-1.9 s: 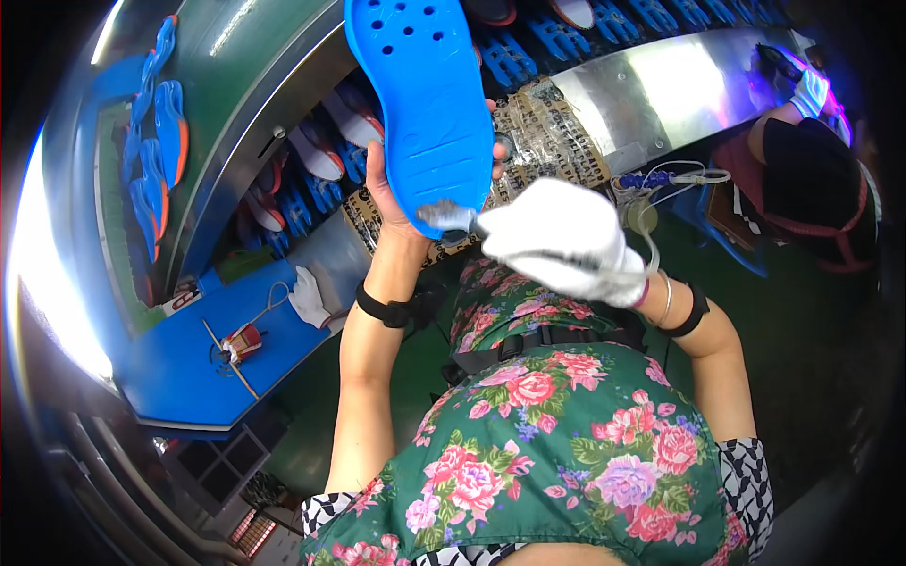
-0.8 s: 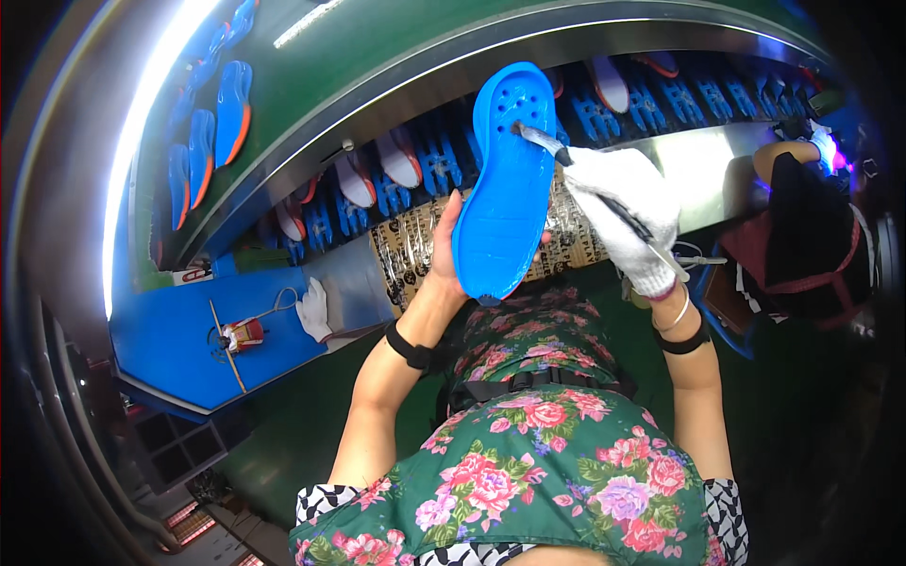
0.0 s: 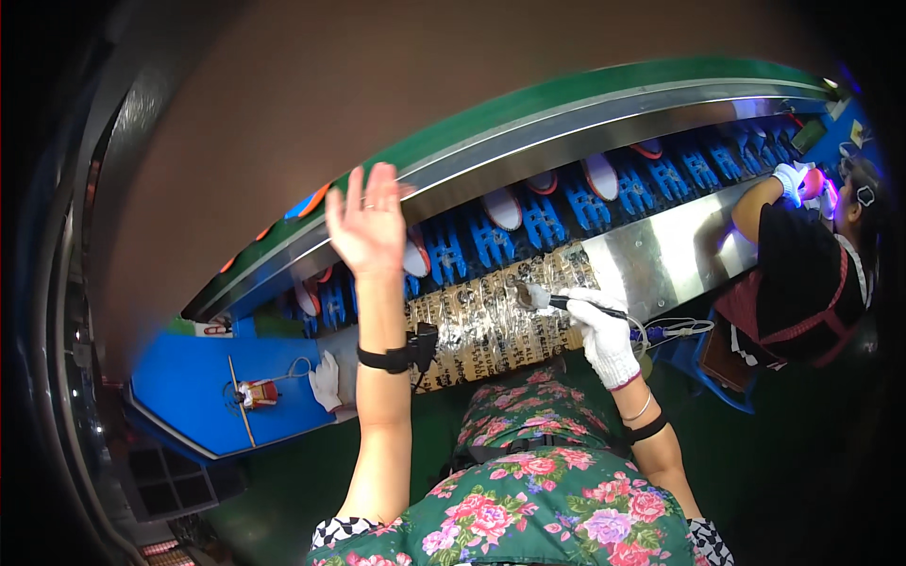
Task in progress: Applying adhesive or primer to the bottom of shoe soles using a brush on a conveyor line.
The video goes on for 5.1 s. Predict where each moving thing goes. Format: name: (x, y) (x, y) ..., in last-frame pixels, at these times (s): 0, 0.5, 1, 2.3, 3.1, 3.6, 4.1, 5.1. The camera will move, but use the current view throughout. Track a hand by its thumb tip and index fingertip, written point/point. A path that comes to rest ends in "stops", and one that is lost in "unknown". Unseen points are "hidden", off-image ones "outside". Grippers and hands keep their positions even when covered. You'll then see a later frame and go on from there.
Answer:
glue brush with black handle: (556, 301) (582, 315) (574, 317) (492, 308) (498, 323) (500, 344) (521, 345) (527, 371)
blue and orange shoe sole: hidden hidden (437, 144) (509, 317) (480, 311) (473, 309) (458, 295) (462, 280)
left hand: (327, 190)/(359, 167) (568, 69)/(521, 33) (417, 192)/(394, 189) (451, 313)/(516, 290) (423, 314)/(473, 281) (415, 311)/(496, 293) (402, 303)/(494, 299) (402, 278)/(481, 276)
right hand: (573, 308)/(569, 294) (596, 324)/(597, 313) (592, 323)/(592, 312) (520, 347)/(503, 325) (526, 351)/(516, 337) (522, 372)/(517, 363) (539, 360)/(540, 345) (545, 381)/(551, 379)

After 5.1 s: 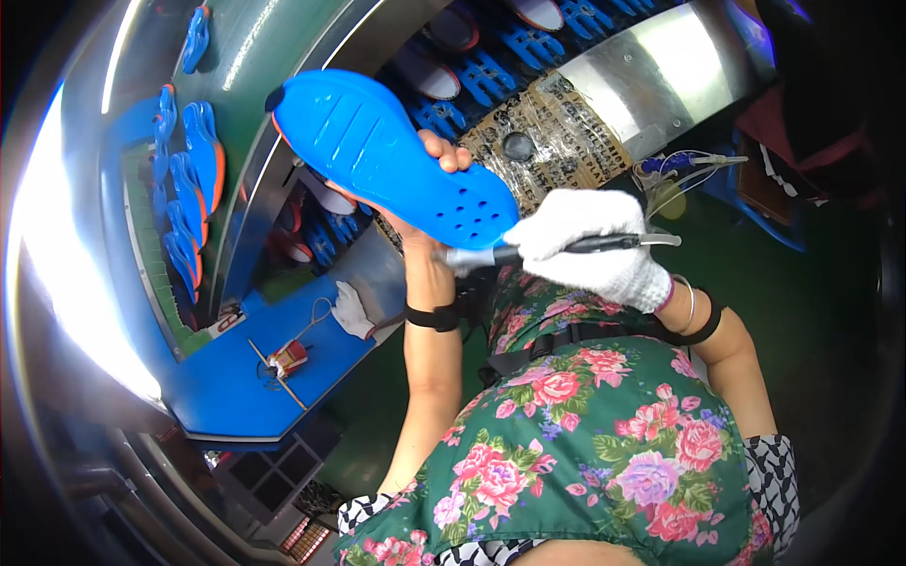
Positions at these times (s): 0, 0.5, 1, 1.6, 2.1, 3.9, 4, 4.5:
glue brush with black handle: (503, 253) (504, 242) (515, 267) (529, 187) (517, 162) (515, 211) (522, 233) (528, 219)
blue and orange shoe sole: (396, 164) (442, 150) (465, 154) (494, 182) (478, 159) (471, 124) (467, 122) (481, 105)
left hand: (330, 194)/(416, 151) (355, 138)/(478, 109) (398, 124)/(496, 118) (447, 183)/(496, 171) (432, 184)/(511, 136) (403, 158)/(491, 90) (400, 157)/(488, 90) (404, 144)/(493, 89)
right hand: (532, 260)/(537, 257) (536, 274)/(518, 266) (542, 268)/(534, 255) (556, 203)/(550, 189) (554, 202)/(547, 190) (539, 247)/(525, 238) (552, 246)/(545, 234) (555, 249)/(550, 239)

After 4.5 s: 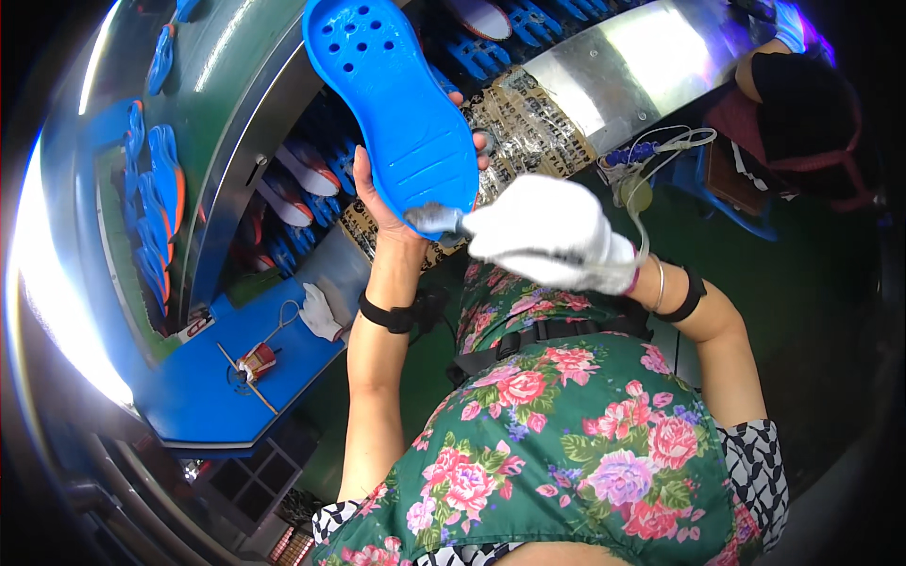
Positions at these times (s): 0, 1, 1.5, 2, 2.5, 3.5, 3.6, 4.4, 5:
glue brush with black handle: (466, 224) (469, 223) (453, 100) (494, 141) (513, 152) (489, 135) (474, 137) (405, 151) (406, 161)
blue and orange shoe sole: (402, 116) (411, 114) (435, 148) (175, 94) stops
blue and orange shoe sole: hidden hidden hidden outside outside (413, 142) (424, 143) (452, 161) (430, 163)
left hand: (342, 153)/(435, 92) (354, 134)/(455, 91) (386, 168)/(469, 136) (168, 156)/(224, 62) outside (425, 192)/(424, 140) (440, 203)/(436, 143) (383, 184)/(442, 132) (362, 190)/(417, 128)
right hand: (495, 252)/(488, 243) (500, 253)/(493, 241) (493, 139)/(474, 124) (528, 146)/(516, 126) (535, 157)/(529, 139) (534, 147)/(521, 121) (515, 155)/(506, 127) (462, 191)/(446, 178) (458, 208)/(429, 185)

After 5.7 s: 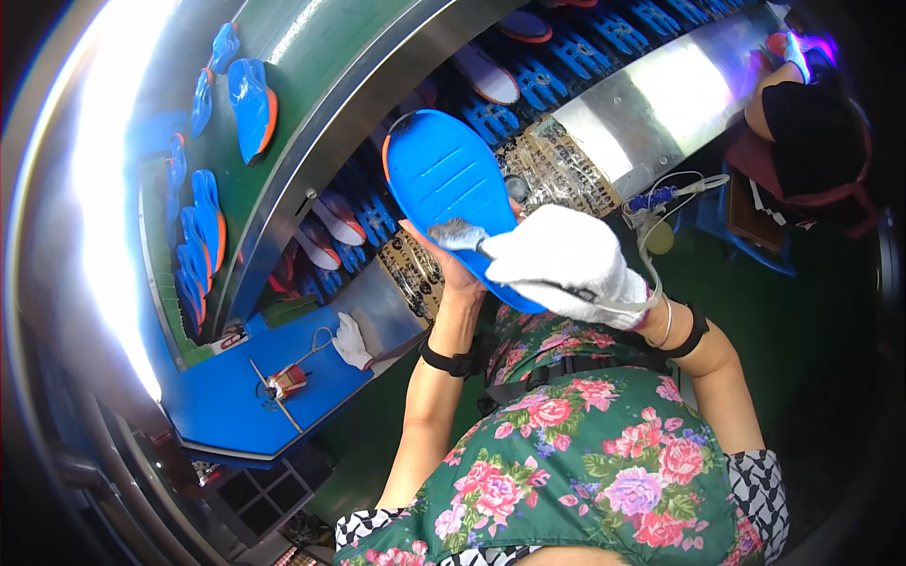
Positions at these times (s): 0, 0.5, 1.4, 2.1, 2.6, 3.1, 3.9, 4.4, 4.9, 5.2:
glue brush with black handle: (484, 243) (512, 250) (518, 288) (522, 301) (540, 212) (538, 216) (502, 181) (510, 178) (500, 230) (505, 257)
blue and orange shoe sole: (462, 209) (445, 204) (462, 180) (516, 193) (513, 214) (502, 193) (496, 193) (472, 166) (452, 156) (452, 157)
left hand: (391, 229)/(495, 195) (379, 230)/(488, 187) (379, 181)/(475, 144) (452, 146)/(518, 151) (495, 205)/(520, 192) (420, 232)/(498, 188) (471, 224)/(516, 189) (451, 198)/(495, 150) (412, 189)/(484, 125) (405, 190)/(484, 125)
right hand: (519, 281)/(502, 270) (536, 261)/(533, 248) (543, 313)/(537, 307) (553, 320)/(540, 316) (563, 228)/(556, 213) (562, 243)/(559, 224) (545, 225)/(522, 190) (545, 228)/(534, 209) (533, 257)/(526, 242) (534, 281)/(527, 269)

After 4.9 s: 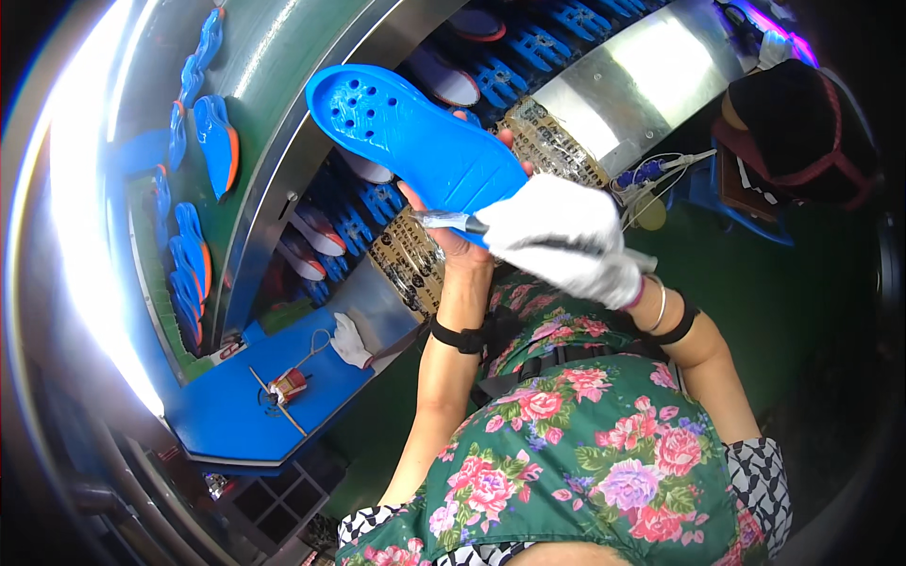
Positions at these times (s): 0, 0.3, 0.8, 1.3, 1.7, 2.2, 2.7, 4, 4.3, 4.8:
glue brush with black handle: (474, 224) (482, 251) (497, 225) (504, 289) (514, 274) (525, 152) (556, 149) (562, 185) (558, 177) (446, 164)
blue and orange shoe sole: (422, 151) (421, 154) (429, 143) (466, 147) (499, 144) (489, 154) (293, 165) (227, 109) stops
blue and orange shoe sole: hidden hidden hidden hidden hidden hidden hidden (301, 36) (347, 157) (451, 188)
left hand: (386, 188)/(455, 116) (380, 190)/(455, 117) (379, 183)/(457, 120) (393, 169)/(487, 123) (436, 151)/(517, 137) (435, 171)/(511, 149) (246, 258)/(314, 119) (287, 102)/(275, 124) (367, 174)/(345, 140) (370, 206)/(432, 146)
right hand: (511, 248)/(502, 234) (514, 273)/(505, 261) (526, 256)/(516, 247) (536, 301)/(530, 294) (545, 303)/(529, 299) (556, 175)/(546, 160) (590, 168)/(579, 141) (580, 192)/(573, 178) (586, 184)/(569, 168) (507, 197)/(488, 178)

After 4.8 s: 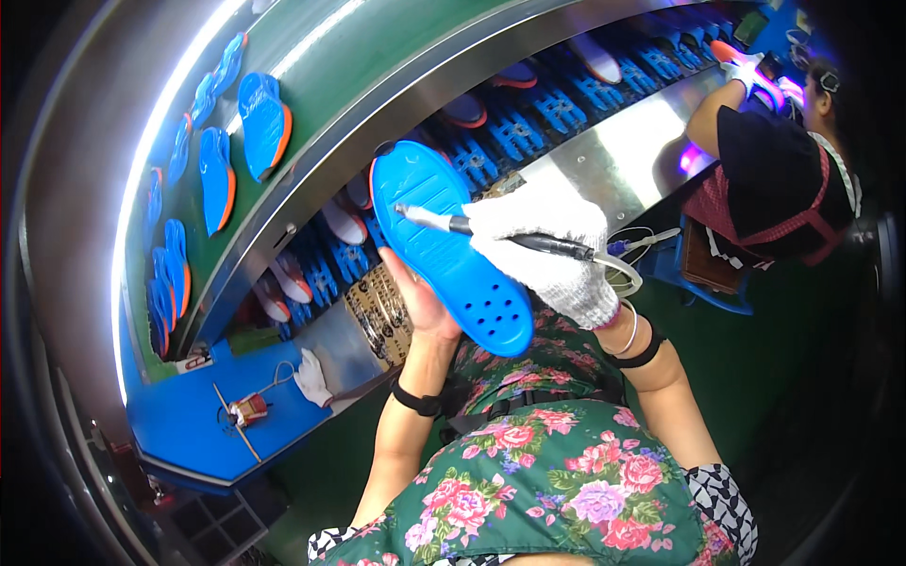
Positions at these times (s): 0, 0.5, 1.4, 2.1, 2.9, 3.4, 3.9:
glue brush with black handle: (460, 224) (437, 250) (452, 269) (457, 299) (486, 288) (476, 334) (478, 317)
blue and orange shoe sole: (446, 248) (459, 252) (434, 249) (410, 240) (408, 239) (422, 233) (468, 237)
left hand: (375, 252)/(433, 209) (401, 263)/(454, 225) (386, 262)/(431, 220) (353, 264)/(450, 245) (351, 253)/(434, 212) (354, 234)/(446, 208) (389, 206)/(491, 214)
right hand: (503, 256)/(492, 239) (484, 272)/(470, 258) (483, 304)/(465, 294) (479, 327)/(472, 314) (504, 318)/(501, 302) (502, 354)/(495, 344) (504, 344)/(490, 335)

